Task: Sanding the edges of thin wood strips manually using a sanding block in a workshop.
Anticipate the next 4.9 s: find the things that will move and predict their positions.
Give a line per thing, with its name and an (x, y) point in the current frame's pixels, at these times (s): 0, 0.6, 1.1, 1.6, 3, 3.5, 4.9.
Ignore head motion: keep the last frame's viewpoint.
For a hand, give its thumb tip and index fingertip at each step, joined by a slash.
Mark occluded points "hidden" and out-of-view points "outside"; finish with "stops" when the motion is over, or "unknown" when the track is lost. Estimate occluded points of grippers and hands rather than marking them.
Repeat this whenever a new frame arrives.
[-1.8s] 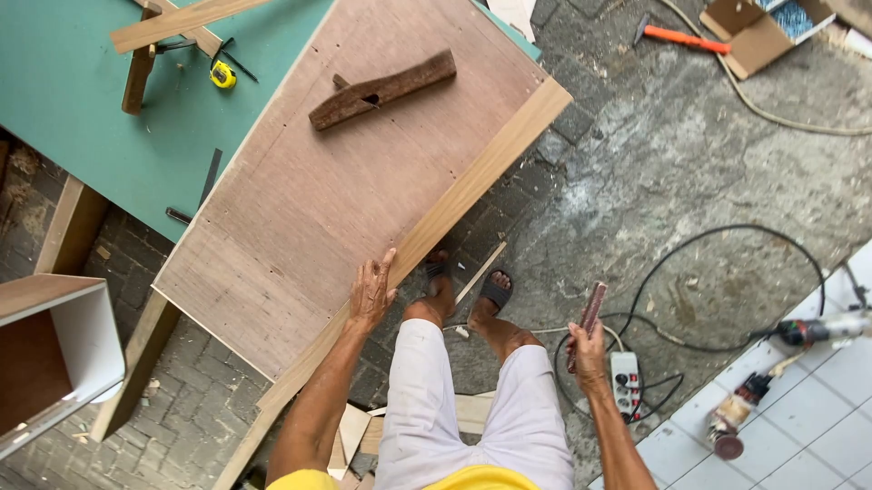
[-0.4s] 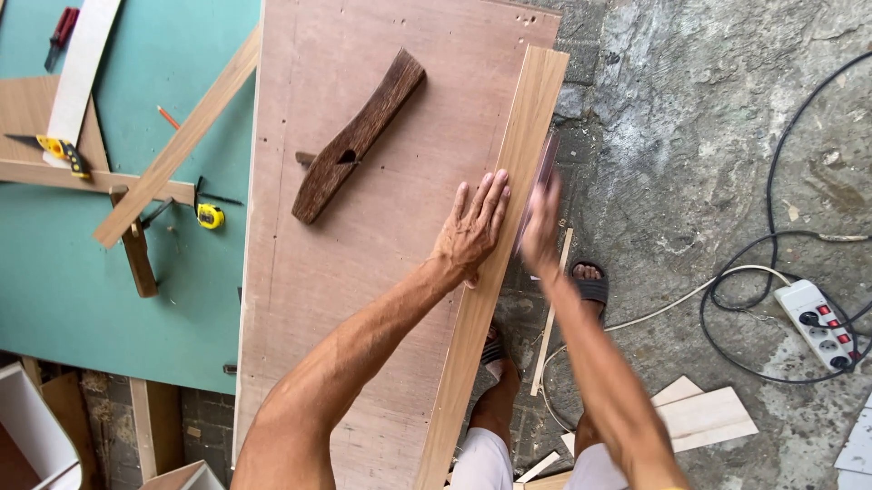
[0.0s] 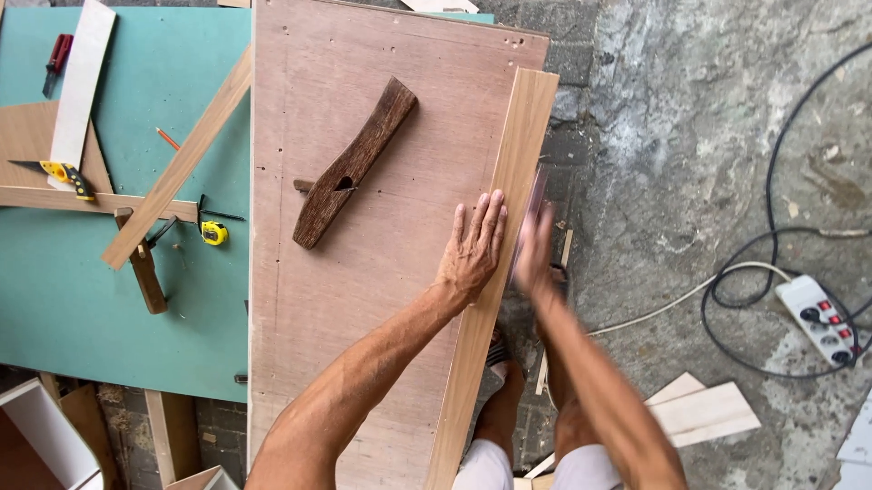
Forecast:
sanding block with reddish sandpaper: (531, 225) (537, 184) (555, 128) (556, 173) (505, 318) (518, 273) (524, 440)
long thin light wood strip: (486, 282) (488, 260) (494, 252) (499, 247) (489, 267) (481, 324) (479, 317)
left hand: (489, 251)/(505, 210) (488, 242)/(504, 205) (489, 241)/(507, 203) (498, 187)/(532, 120) (494, 183)/(529, 113) (455, 390)/(480, 314) (485, 419)/(455, 384)
right hand: (531, 226)/(539, 205) (544, 181)/(543, 163) (558, 119)/(555, 98) (558, 169)/(573, 142) (507, 318)/(509, 298) (522, 268)/(526, 243) (526, 432)/(536, 405)

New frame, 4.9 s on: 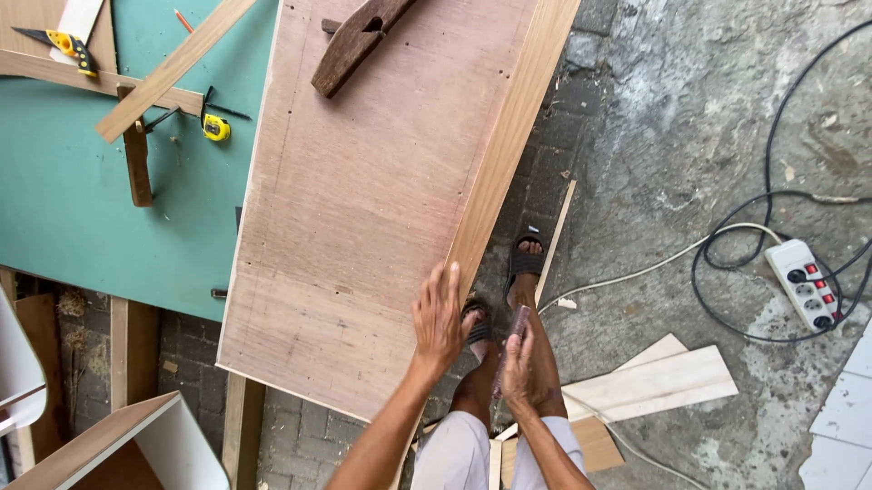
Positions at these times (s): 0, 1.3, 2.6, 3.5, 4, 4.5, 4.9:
sanding block with reddish sandpaper: (512, 350) (490, 274) (509, 202) (478, 280) (502, 200) (533, 152) (472, 309)
long thin light wood strip: (486, 201) (477, 190) (492, 185) (500, 148) (507, 135) (510, 134) (499, 164)
left hand: (478, 313)/(454, 265) (469, 277)/(451, 225) (464, 264)/(485, 185) (450, 259)/(494, 173) (454, 257)/(496, 171) stops
right hand: (516, 337)/(527, 321) (511, 264)/(502, 254) (521, 188)/(518, 171) (486, 272)/(487, 257) (517, 182)/(505, 165) (537, 134)/(552, 122) (477, 303)/(481, 284)

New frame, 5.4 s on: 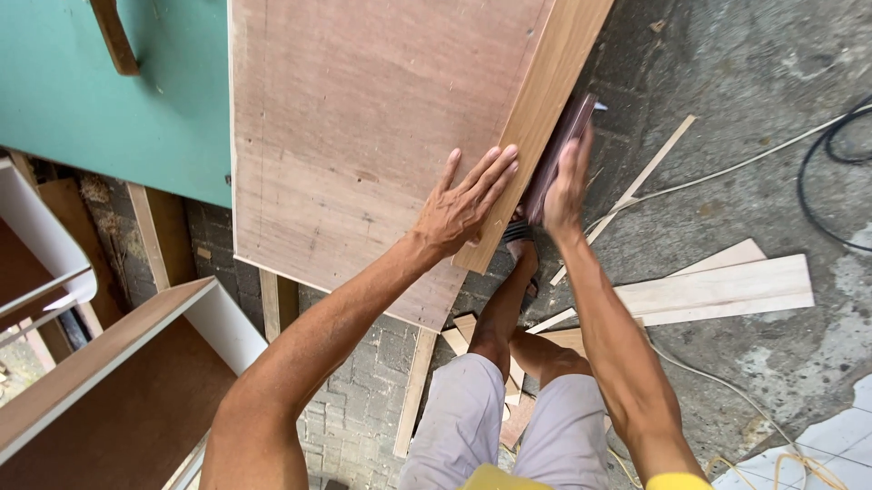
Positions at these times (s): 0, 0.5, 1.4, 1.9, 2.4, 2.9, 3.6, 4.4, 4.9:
sanding block with reddish sandpaper: (560, 158) (509, 240) (506, 231) (504, 238) outside (584, 351) (789, 425) outside outside
long thin light wood strip: (559, 68) (536, 110) (548, 67) (569, 16) outside (577, 12) (768, 121) outside outside
left hand: (464, 249)/(514, 166) (464, 244)/(511, 169) (460, 245)/(508, 169) (461, 245)/(509, 166) (465, 240)/(509, 162) (494, 214)/(508, 155) (451, 323)/(434, 315) outside outside
right hand: (578, 148)/(585, 118) (516, 235)/(542, 214) (516, 216)/(517, 194) (513, 226)/(514, 206) outside (589, 332)/(597, 311) (708, 450)/(818, 400) outside outside

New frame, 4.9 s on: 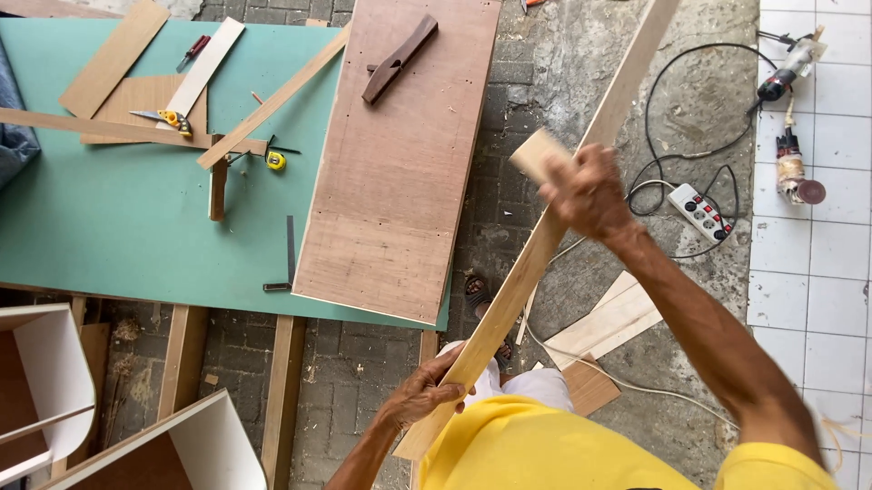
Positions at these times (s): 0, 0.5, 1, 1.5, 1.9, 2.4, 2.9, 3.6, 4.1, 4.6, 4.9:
sanding block with reddish sandpaper: (548, 165) (494, 267) (533, 215) (505, 252) (452, 383) (603, 212) (663, 302) (553, 384) (469, 201) (464, 186) (470, 186)
long thin light wood strip: (559, 211) (570, 225) (566, 227) (525, 202) (551, 205) (587, 251) (533, 332) (381, 213) (478, 168) (462, 181) (465, 180)
left hand: (466, 386)/(476, 342) (463, 397)/(473, 343) (475, 421)/(490, 358) (468, 305)/(492, 295) (500, 300)/(513, 281) (456, 382)/(494, 375) (376, 382)/(401, 341) (246, 175)/(165, 121) (460, 279)/(452, 263) (448, 259)/(444, 244) (449, 257)/(444, 247)
right hand: (540, 185)/(555, 162) (513, 274)/(506, 264) (559, 228)/(567, 231) (505, 288)/(505, 241) (474, 405)/(458, 386) (595, 245)/(610, 205) (646, 321)/(657, 284) (545, 403)/(539, 366) (463, 194)/(468, 199) (461, 180)/(459, 179) (469, 179)/(464, 178)

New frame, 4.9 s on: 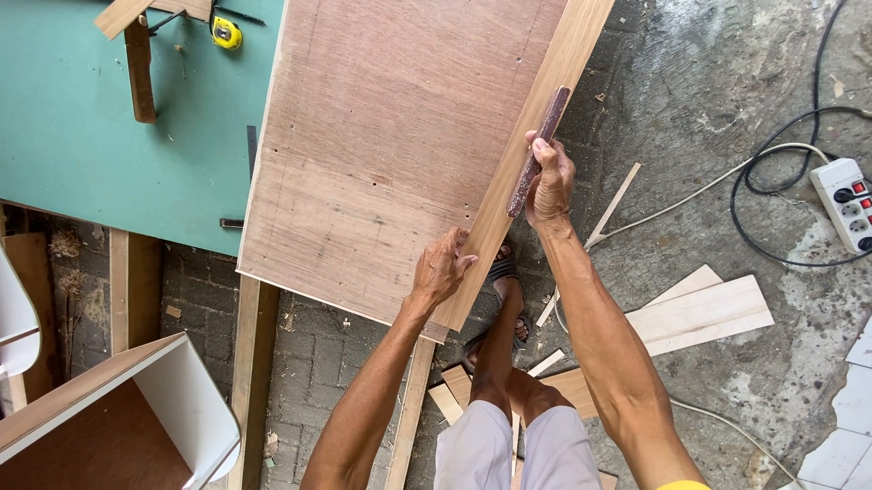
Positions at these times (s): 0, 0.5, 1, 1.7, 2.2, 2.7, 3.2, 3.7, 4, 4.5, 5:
sanding block with reddish sandpaper: (538, 152) (551, 153) (492, 280) (472, 320) (493, 265) (537, 144) (553, 104) (580, 26) (567, 83) (544, 153) (530, 214)
long thin light wood strip: (526, 129) (518, 146) (511, 166) (507, 157) (507, 160) (518, 132) (525, 109) (534, 79) (540, 55) (534, 86) (510, 140)
left hand: (476, 259)/(471, 240) (478, 248)/(470, 211) (467, 265)/(491, 191) (461, 268)/(487, 189) (461, 265)/(487, 189) (461, 264)/(490, 191) (460, 262)/(488, 195) (462, 260)/(488, 195) (515, 227)/(492, 170) (464, 280)/(450, 225) (457, 325)/(434, 272)
right hand: (539, 141)/(529, 134) (550, 152)/(540, 139) (493, 280)/(507, 255) (473, 323)/(484, 301) (488, 267)/(504, 242) (533, 135)/(550, 111) (547, 93)/(555, 77) (581, 15)/(598, 9) (585, 64)/(589, 55) (557, 139)/(564, 128) (535, 202)/(536, 184)

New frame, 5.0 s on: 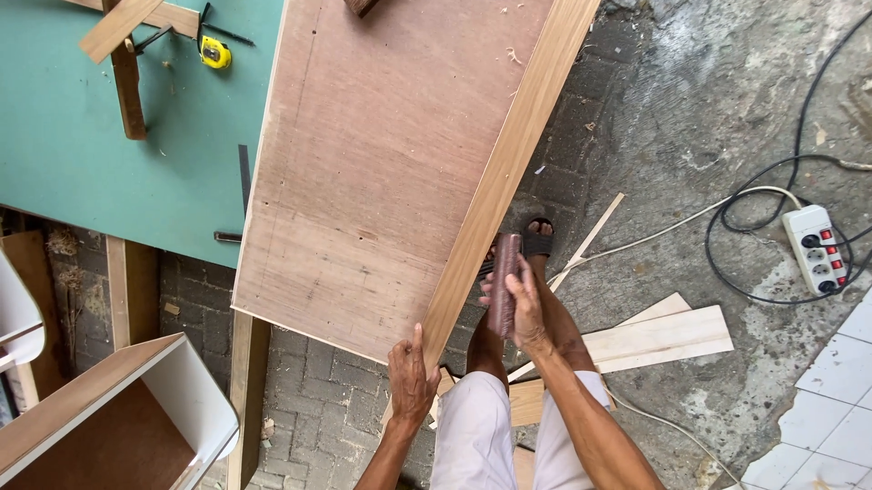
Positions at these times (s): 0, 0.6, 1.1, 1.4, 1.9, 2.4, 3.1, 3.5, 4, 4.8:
sanding block with reddish sandpaper: (504, 284) (508, 263) (479, 289) (552, 129) (564, 110) (573, 94) (604, 37) outside outside (604, 31)
long thin light wood strip: (493, 197) (490, 211) (497, 203) (494, 196) (510, 165) (518, 149) (562, 52) (572, 30) (574, 27) (561, 54)
left hand: (437, 369)/(416, 326) (471, 248)/(488, 195) (472, 233)/(508, 156) (471, 233)/(506, 158) (473, 226)/(511, 152) (475, 226)/(511, 153) (565, 31)/outside stops
right hand: (508, 278)/(513, 251) (523, 252)/(519, 232) (480, 279)/(486, 256) (563, 117)/(565, 93) (569, 109)/(576, 88) (578, 71)/(585, 49) (621, 18)/outside outside outside outside

